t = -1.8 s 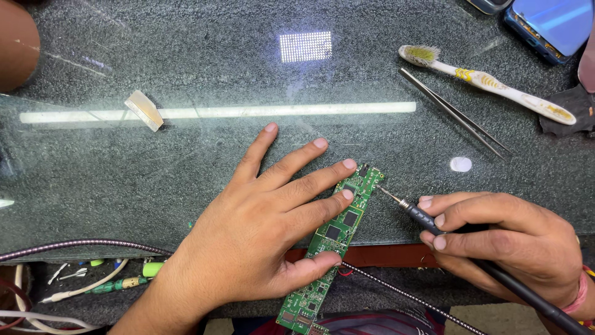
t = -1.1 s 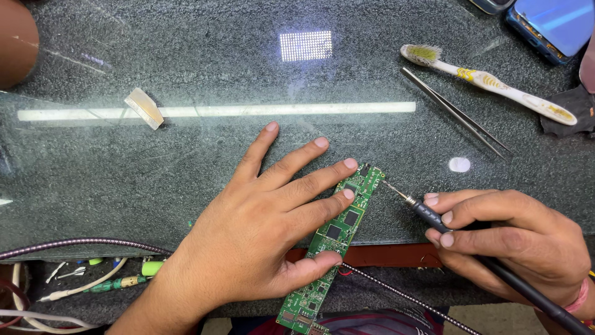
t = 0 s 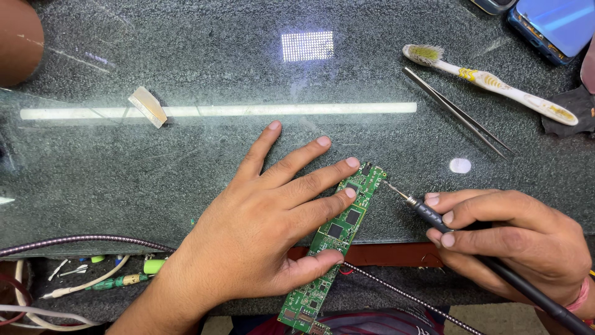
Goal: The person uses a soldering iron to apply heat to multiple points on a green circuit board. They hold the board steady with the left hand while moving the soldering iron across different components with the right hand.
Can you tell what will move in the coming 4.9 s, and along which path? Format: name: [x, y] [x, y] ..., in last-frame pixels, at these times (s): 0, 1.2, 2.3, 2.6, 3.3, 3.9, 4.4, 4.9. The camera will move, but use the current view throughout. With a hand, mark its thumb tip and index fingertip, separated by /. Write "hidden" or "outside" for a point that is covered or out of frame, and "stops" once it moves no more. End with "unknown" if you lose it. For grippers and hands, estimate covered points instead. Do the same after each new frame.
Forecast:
green circuit board: hidden hidden [336, 245] [336, 245] [336, 246] [337, 246] [338, 233] [341, 234]
right hand: [435, 246]/[449, 236] [433, 244]/[449, 236] [432, 249]/[448, 242] [433, 249]/[446, 242] [434, 246]/[449, 240] [439, 247]/[454, 238] [435, 250]/[448, 246] [427, 250]/[437, 243]

